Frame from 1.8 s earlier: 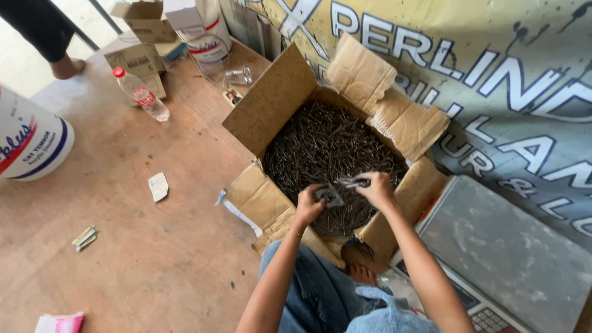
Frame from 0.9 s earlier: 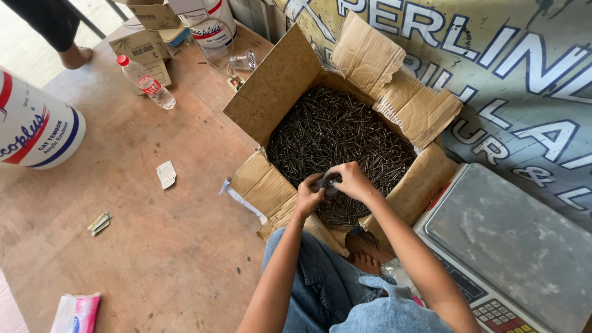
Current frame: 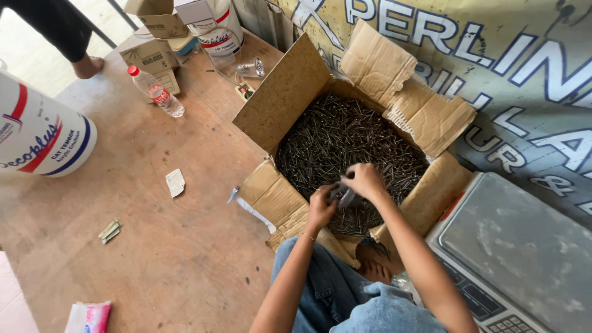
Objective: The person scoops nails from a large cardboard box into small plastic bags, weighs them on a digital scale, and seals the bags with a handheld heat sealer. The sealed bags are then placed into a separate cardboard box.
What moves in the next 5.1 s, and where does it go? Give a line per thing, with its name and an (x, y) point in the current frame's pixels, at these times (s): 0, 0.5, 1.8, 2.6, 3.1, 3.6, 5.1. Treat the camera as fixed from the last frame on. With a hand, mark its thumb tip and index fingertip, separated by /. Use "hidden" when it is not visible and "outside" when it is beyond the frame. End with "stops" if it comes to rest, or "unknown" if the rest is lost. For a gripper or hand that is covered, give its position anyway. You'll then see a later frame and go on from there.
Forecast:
handful of nails: hidden hidden (313, 176) (361, 171) (346, 181) (341, 179) hidden
left hand: (338, 202)/(341, 186) (343, 214)/(338, 208) (342, 217)/(339, 212) (339, 207)/(342, 190) (337, 203)/(338, 186) stops
right hand: (341, 186)/(346, 185) (301, 195)/(301, 160) (307, 191)/(304, 170) (358, 181)/(359, 171) (350, 193)/(347, 185) (341, 189)/(338, 180) (370, 206)/(367, 203)

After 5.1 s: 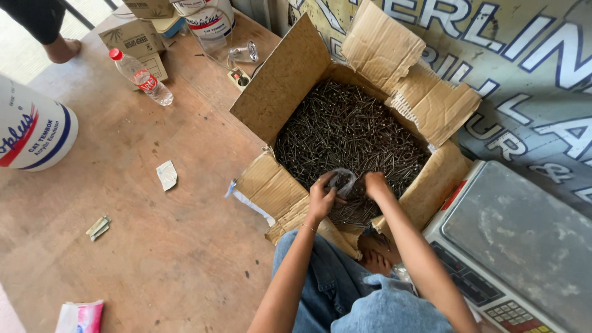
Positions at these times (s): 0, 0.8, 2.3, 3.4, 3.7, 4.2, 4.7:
right hand: (369, 195)/(366, 193) (340, 182)/(339, 172) (355, 183)/(352, 180) (342, 167)/(348, 147) (334, 173)/(343, 147) (344, 150)/(358, 149) (366, 178)/(365, 167)

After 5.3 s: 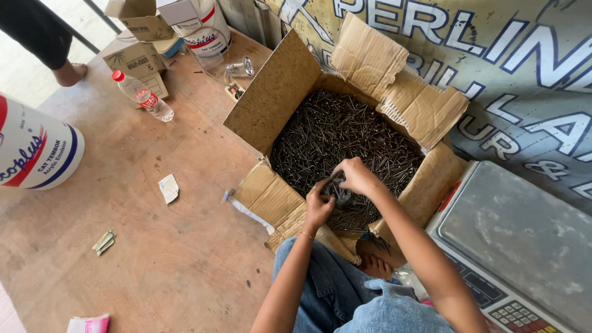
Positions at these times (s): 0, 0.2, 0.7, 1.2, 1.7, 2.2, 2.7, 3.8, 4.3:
small clear plastic bag: (338, 192) (338, 195) (352, 194) (540, 229) (571, 239) (560, 240) (557, 246) (520, 223) (520, 223)
left hand: (334, 204)/(334, 183) (335, 203)/(334, 184) (339, 198)/(345, 183) (518, 217)/(547, 204) (538, 233)/(556, 228) (506, 246)/(519, 234) (489, 246)/(501, 230) (352, 198)/(326, 176) (346, 195)/(324, 176)
right hand: (342, 191)/(335, 181) (343, 184)/(342, 179) (364, 194)/(364, 201) (552, 226)/(559, 231) (547, 242)/(546, 240) (517, 242)/(519, 242) (528, 252)/(528, 251) (340, 204)/(337, 189) (336, 199)/(338, 203)

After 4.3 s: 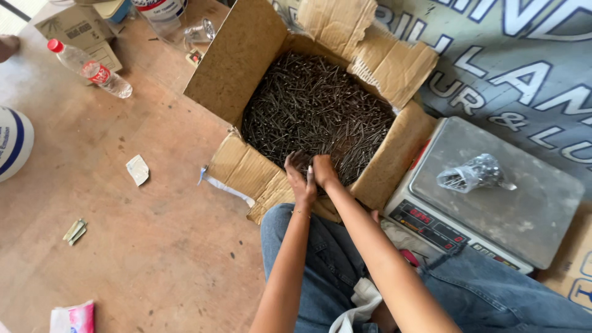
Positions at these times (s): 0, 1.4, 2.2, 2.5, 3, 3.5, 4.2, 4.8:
small clear plastic bag: (475, 175) (508, 186) (511, 197) (518, 198) (517, 198) (509, 194) (493, 198) (487, 200)
left hand: (312, 162)/(290, 145) (489, 192)/(493, 181) (508, 191)/(513, 168) (516, 196)/(524, 172) (515, 193)/(524, 169) (500, 193)/(513, 175) (479, 201)/(494, 188) (483, 200)/(490, 186)
right hand: (306, 168)/(309, 171) (528, 197)/(524, 188) (524, 185)/(520, 173) (521, 184)/(516, 169) (508, 184)/(505, 173) (515, 174)/(511, 168) (491, 232)/(496, 215) (497, 173)/(504, 155)

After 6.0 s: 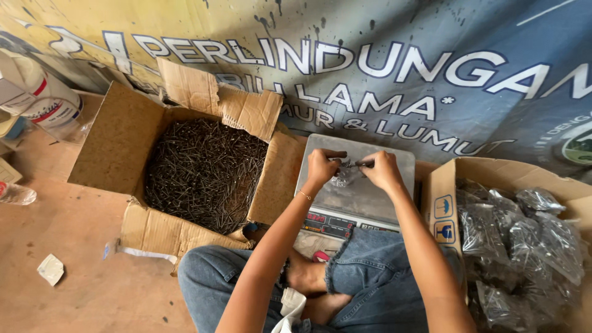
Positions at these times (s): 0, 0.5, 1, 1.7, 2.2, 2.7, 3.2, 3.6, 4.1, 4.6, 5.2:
handful of nails: hidden hidden hidden hidden hidden hidden hidden (223, 190) (222, 190) (221, 189) (265, 169)
left hand: (342, 163)/(348, 154) (337, 162)/(347, 155) (338, 161)/(338, 144) (270, 174)/(255, 149) (188, 201)/(187, 190) (193, 203)/(194, 192) (198, 200)/(184, 185) (194, 198)/(174, 181) (201, 192)/(186, 176) (200, 192)/(186, 176) (228, 173)/(225, 161)
right hand: (357, 171)/(357, 165) (354, 168)/(353, 162) (350, 165)/(352, 156) (273, 170)/(271, 163) (203, 213)/(189, 192) (180, 189)/(202, 189) (197, 205)/(199, 199) (214, 199)/(211, 190) (220, 200)/(217, 190) (220, 195)/(216, 188) (265, 182)/(262, 174)

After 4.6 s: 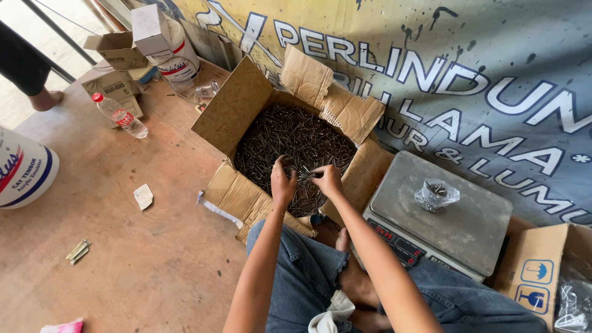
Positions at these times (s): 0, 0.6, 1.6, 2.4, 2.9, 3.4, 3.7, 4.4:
handful of nails: (310, 175) (362, 169) (447, 189) (438, 187) hidden hidden hidden hidden
left hand: (295, 172)/(289, 153) (327, 162)/(329, 150) (435, 197)/(442, 184) (422, 195)/(431, 173) (290, 197)/(277, 169) (286, 203)/(278, 171) (285, 204)/(277, 171) (327, 190)/(321, 164)
right hand: (308, 180)/(306, 172) (357, 181)/(357, 172) (450, 196)/(447, 187) (425, 200)/(425, 185) (292, 204)/(290, 197) (290, 204)/(291, 192) (291, 200)/(287, 195) (391, 175)/(392, 167)

